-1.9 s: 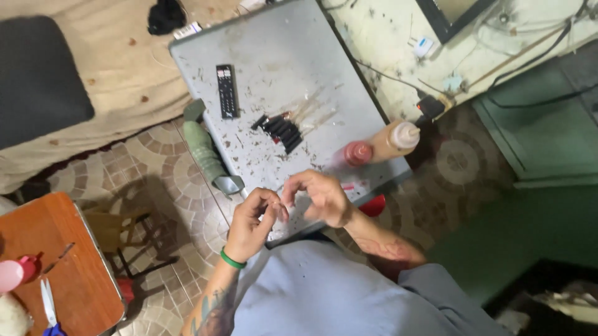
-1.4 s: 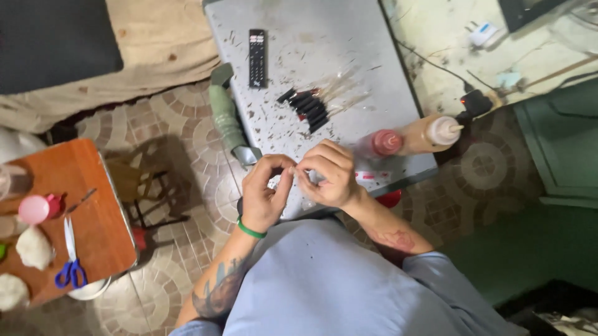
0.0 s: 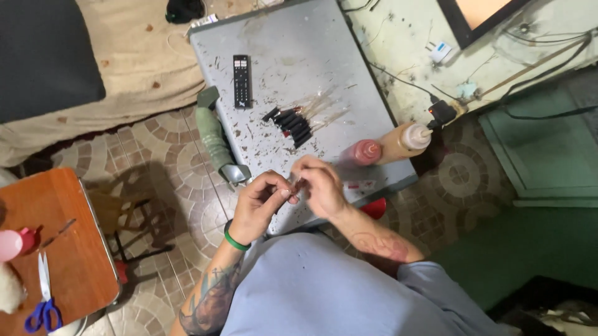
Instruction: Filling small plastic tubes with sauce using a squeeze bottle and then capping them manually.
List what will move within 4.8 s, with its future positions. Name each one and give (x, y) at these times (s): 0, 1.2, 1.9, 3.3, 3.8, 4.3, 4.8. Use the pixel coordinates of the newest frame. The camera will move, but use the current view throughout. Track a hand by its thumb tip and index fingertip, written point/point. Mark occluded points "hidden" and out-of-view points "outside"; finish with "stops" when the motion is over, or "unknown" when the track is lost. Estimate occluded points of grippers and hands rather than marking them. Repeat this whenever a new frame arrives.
small clear plastic tube: (293, 189) (287, 201) (308, 188) (317, 187) (318, 185) (313, 185) (276, 180)
left hand: (290, 189)/(291, 190) (289, 200)/(292, 206) (289, 190)/(293, 198) (315, 193)/(313, 183) (314, 191)/(314, 187) (312, 187)/(311, 186) (272, 182)/(271, 183)
right hand: (302, 170)/(298, 174) (304, 188)/(300, 201) (342, 180)/(337, 190) (323, 196)/(322, 182) (320, 195)/(320, 183) (316, 189)/(316, 185) (316, 187)/(316, 185)

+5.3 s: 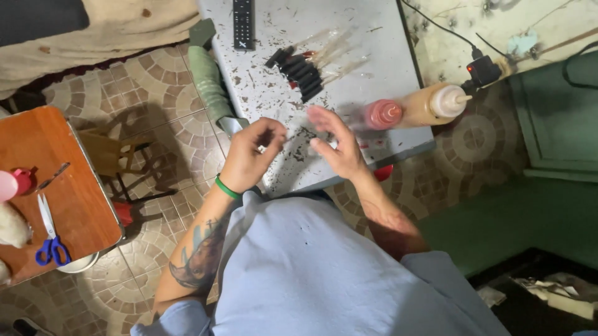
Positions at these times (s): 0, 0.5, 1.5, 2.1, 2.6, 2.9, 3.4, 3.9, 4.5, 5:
large squeeze bottle of amber sauce: (434, 105) (434, 105) (434, 105) (434, 105) (434, 105) (428, 104) (519, 115) (388, 151) (380, 146) (372, 140)
small clear plastic tube: (284, 135) (251, 125) (212, 142) (286, 153) (302, 155) (292, 146) (275, 135) (291, 150) (280, 149) (282, 145)
left hand: (283, 136)/(286, 131) (252, 132)/(246, 115) (208, 142)/(200, 128) (289, 158)/(294, 142) (304, 161)/(301, 163) (289, 142)/(291, 149) (269, 133)/(274, 135) (282, 148)/(287, 146) (269, 144)/(272, 143) (273, 142)/(273, 141)
right hand: (309, 139)/(313, 107) (298, 147)/(298, 154) (333, 137)/(335, 139) (286, 157)/(282, 156) (351, 154)/(350, 154) (394, 122)/(436, 100) (468, 128)/(518, 99) (385, 173)/(405, 107) (382, 168)/(395, 102) (379, 166)/(389, 99)

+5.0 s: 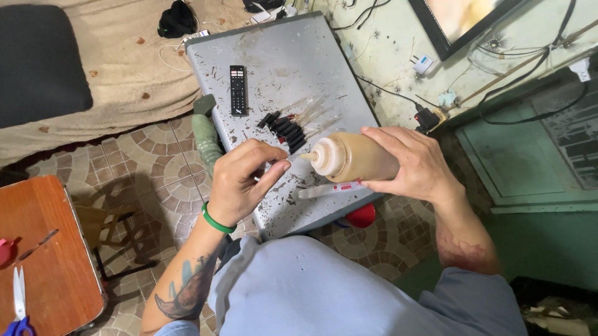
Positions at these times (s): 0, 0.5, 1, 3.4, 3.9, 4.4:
large squeeze bottle of amber sauce: (355, 157) (348, 159) (352, 149) hidden hidden (364, 56)
small clear plastic tube: (293, 161) (292, 162) (291, 155) (263, 110) (267, 108) (272, 108)
left hand: (287, 159)/(287, 158) (290, 163)/(292, 159) (288, 157)/(288, 157) (275, 86)/(278, 90) (282, 84)/(280, 89) (286, 87)/(283, 92)
right hand: (363, 183)/(362, 130) (358, 185)/(355, 134) (364, 171)/(351, 123) unknown

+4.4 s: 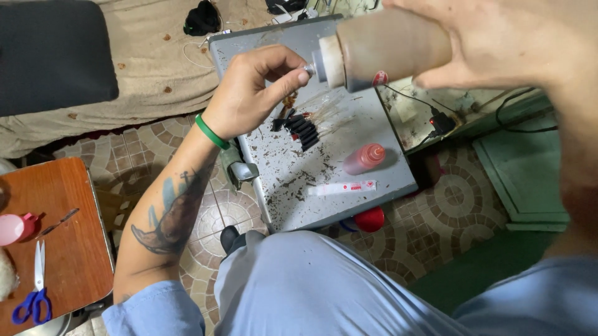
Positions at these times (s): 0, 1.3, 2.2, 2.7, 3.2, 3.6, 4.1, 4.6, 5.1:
large squeeze bottle of amber sauce: (385, 49) (410, 147) (426, 144) stops
small clear plastic tube: (292, 94) (305, 149) (309, 169) (298, 150) (289, 134) (294, 126) (292, 109) (292, 103) (295, 102)
left hand: (308, 74)/(304, 80) (302, 147)/(306, 148) (315, 174)/(317, 172) (298, 149)/(305, 154) (293, 138)/(300, 125) (298, 121)/(307, 122) (289, 125)/(296, 128) (286, 127)/(294, 132) (291, 131)/(298, 123)
right hand: (417, 93)/(393, 22) (386, 155)/(408, 143) (312, 163)/(310, 167) (302, 142)/(302, 148) (288, 123)/(288, 127) (293, 108)/(292, 120) (293, 88)/(303, 92) (298, 62)/(309, 70) (301, 61)/(312, 72)

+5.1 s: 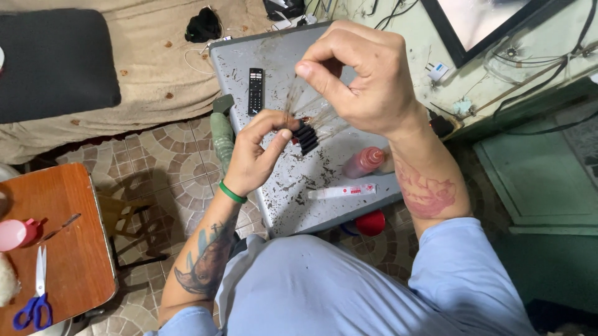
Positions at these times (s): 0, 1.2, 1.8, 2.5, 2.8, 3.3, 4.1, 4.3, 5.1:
small clear plastic tube: (292, 101) (297, 92) (299, 99) (294, 126) (292, 138) (289, 157) (280, 156) (283, 165) (279, 164)
left hand: (289, 130)/(296, 123) (291, 117)/(302, 126) (291, 124)/(301, 136) (296, 152)/(306, 153) (298, 156)/(306, 167) (284, 153)/(301, 156) (293, 156)/(284, 149) (292, 164)/(291, 156) (286, 163)/(287, 165)
right hand: (297, 59)/(308, 70) (302, 49)/(312, 60) (324, 57)/(325, 14) (297, 145)/(294, 139) (298, 155)/(304, 153) (290, 144)/(305, 148) (287, 152)/(295, 151) (288, 158)/(295, 156) (290, 159)/(295, 158)

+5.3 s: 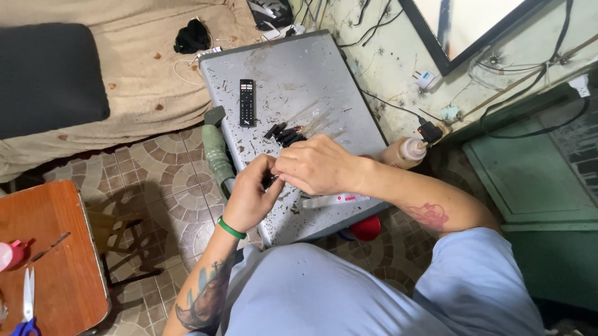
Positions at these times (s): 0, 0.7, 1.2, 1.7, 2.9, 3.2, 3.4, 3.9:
small clear plastic tube: (272, 178) (278, 177) (308, 159) (293, 157) (292, 161) (292, 158) (291, 163) (293, 175)
left hand: (283, 176)/(275, 174) (281, 179)/(282, 178) (289, 187)/(293, 189) (298, 143)/(299, 133) (292, 158)/(290, 161) (290, 156)/(288, 161) (288, 159)/(289, 163) (293, 167)/(294, 167)
right hand: (280, 175)/(287, 172) (283, 172)/(290, 170) (324, 135)/(321, 137) (279, 173)/(279, 187) (308, 145)/(300, 141) (298, 153)/(292, 153) (295, 155)/(292, 156) (293, 168)/(299, 165)

